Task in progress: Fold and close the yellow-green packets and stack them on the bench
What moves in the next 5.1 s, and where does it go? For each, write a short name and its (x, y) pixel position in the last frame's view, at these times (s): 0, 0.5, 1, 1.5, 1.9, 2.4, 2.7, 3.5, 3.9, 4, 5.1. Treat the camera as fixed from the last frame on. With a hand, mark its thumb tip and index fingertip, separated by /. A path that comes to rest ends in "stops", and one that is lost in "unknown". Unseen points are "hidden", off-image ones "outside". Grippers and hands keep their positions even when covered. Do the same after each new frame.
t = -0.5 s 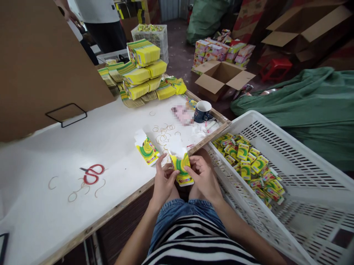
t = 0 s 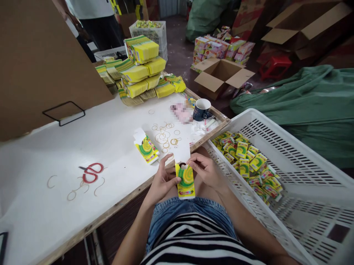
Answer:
yellow-green packet: (145, 147) (145, 147) (145, 147) (146, 147) (174, 154) (173, 168) (174, 171) (179, 179) (179, 174) (180, 174) (222, 146)
left hand: (183, 179)/(176, 157) (183, 174)/(182, 159) (181, 170)/(179, 156) (150, 159)/(152, 156) (172, 177)/(177, 171) (170, 170)/(176, 163) (170, 164)/(171, 162) (177, 180)/(170, 158) (178, 174)/(177, 160) (179, 174)/(177, 160) (165, 164)/(160, 150)
right hand: (189, 163)/(186, 164) (185, 167)/(183, 157) (196, 158)/(192, 154) (196, 156)/(193, 155) (181, 157)/(178, 156) (178, 168)/(177, 163) (177, 167)/(179, 171) (184, 164)/(182, 160) (182, 168)/(178, 160) (183, 167)/(179, 160) (216, 149)/(218, 142)

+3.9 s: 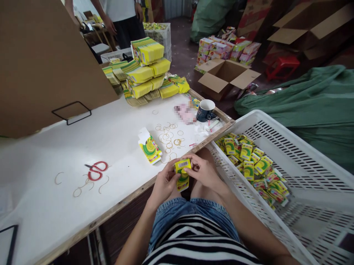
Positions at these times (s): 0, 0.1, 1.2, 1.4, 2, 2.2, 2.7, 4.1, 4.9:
yellow-green packet: (183, 174) (184, 174) (227, 147) hidden hidden hidden hidden hidden hidden
small stack of flat yellow-green packets: (150, 148) (150, 148) (150, 148) (150, 149) (150, 146) (151, 147) (150, 154) (135, 148) (133, 159)
left hand: (182, 174)/(181, 160) (182, 174)/(181, 160) (168, 163)/(164, 149) (156, 162)/(156, 152) (155, 153)/(146, 148) (155, 154)/(149, 150) (156, 153)/(152, 151) (136, 149)/(140, 146) (127, 158)/(137, 154)
right hand: (186, 169)/(181, 160) (186, 168)/(182, 160) (221, 150)/(223, 143) (212, 154)/(211, 149) (158, 157)/(159, 149) (160, 157)/(157, 149) (160, 158)/(156, 152) (148, 160)/(146, 164) (169, 132)/(171, 137)

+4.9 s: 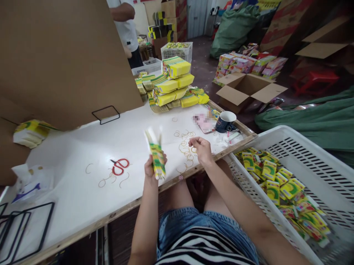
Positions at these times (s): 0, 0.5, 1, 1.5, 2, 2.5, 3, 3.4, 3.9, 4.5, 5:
small stack of flat yellow-green packets: (157, 157) (179, 169) (167, 153) (171, 152) (171, 152) (173, 157) (175, 161) stops
left hand: (152, 155)/(159, 154) (178, 173)/(178, 167) (170, 152)/(167, 151) (173, 156)/(163, 147) (173, 158)/(164, 147) (171, 155)/(163, 148) (170, 155)/(168, 154) (171, 155)/(170, 153) (172, 155)/(171, 154) (173, 154)/(170, 153) (166, 155)/(160, 152)
right hand: (191, 137)/(191, 142) (198, 86)/(198, 91) (181, 136)/(182, 134) (177, 156)/(175, 149) (179, 156)/(177, 149) (180, 151)/(180, 149) (181, 151)/(181, 149) (181, 152)/(180, 149) (182, 153)/(181, 148) (182, 154)/(182, 147) (182, 152)/(182, 153)

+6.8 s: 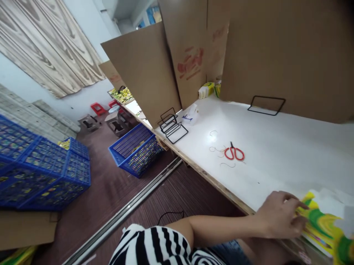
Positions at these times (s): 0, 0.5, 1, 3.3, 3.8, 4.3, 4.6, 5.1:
yellow-green packet: hidden hidden hidden hidden (322, 227) (291, 208) (290, 209) (286, 208)
left hand: (308, 220)/(310, 209) (308, 220)/(311, 208) (319, 223)/(317, 206) unknown

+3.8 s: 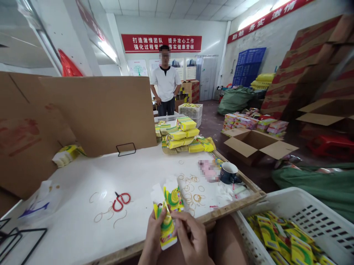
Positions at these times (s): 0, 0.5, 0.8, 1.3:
right hand: (177, 220)/(170, 218) (177, 220)/(169, 220) (177, 212)/(170, 209) (164, 132)/(164, 119)

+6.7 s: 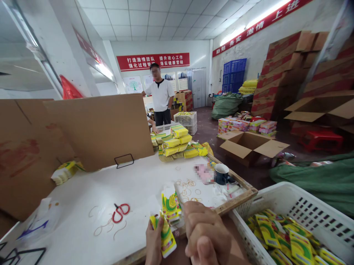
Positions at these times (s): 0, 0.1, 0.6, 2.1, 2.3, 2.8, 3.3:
yellow-green packet: (165, 234) (165, 233) (160, 229) (167, 218) (165, 215) (161, 215) (165, 218)
left hand: (165, 214)/(160, 215) (165, 214)/(160, 215) (159, 211)/(155, 211) (161, 216)/(152, 207) (159, 213)/(151, 207) (158, 214)/(146, 205) (160, 217)/(150, 201)
right hand: (203, 248)/(195, 261) (195, 232)/(189, 252) (164, 216)/(163, 216) (170, 192)/(172, 180) (152, 166)/(158, 148) (167, 199)/(163, 192) (167, 210)/(163, 196)

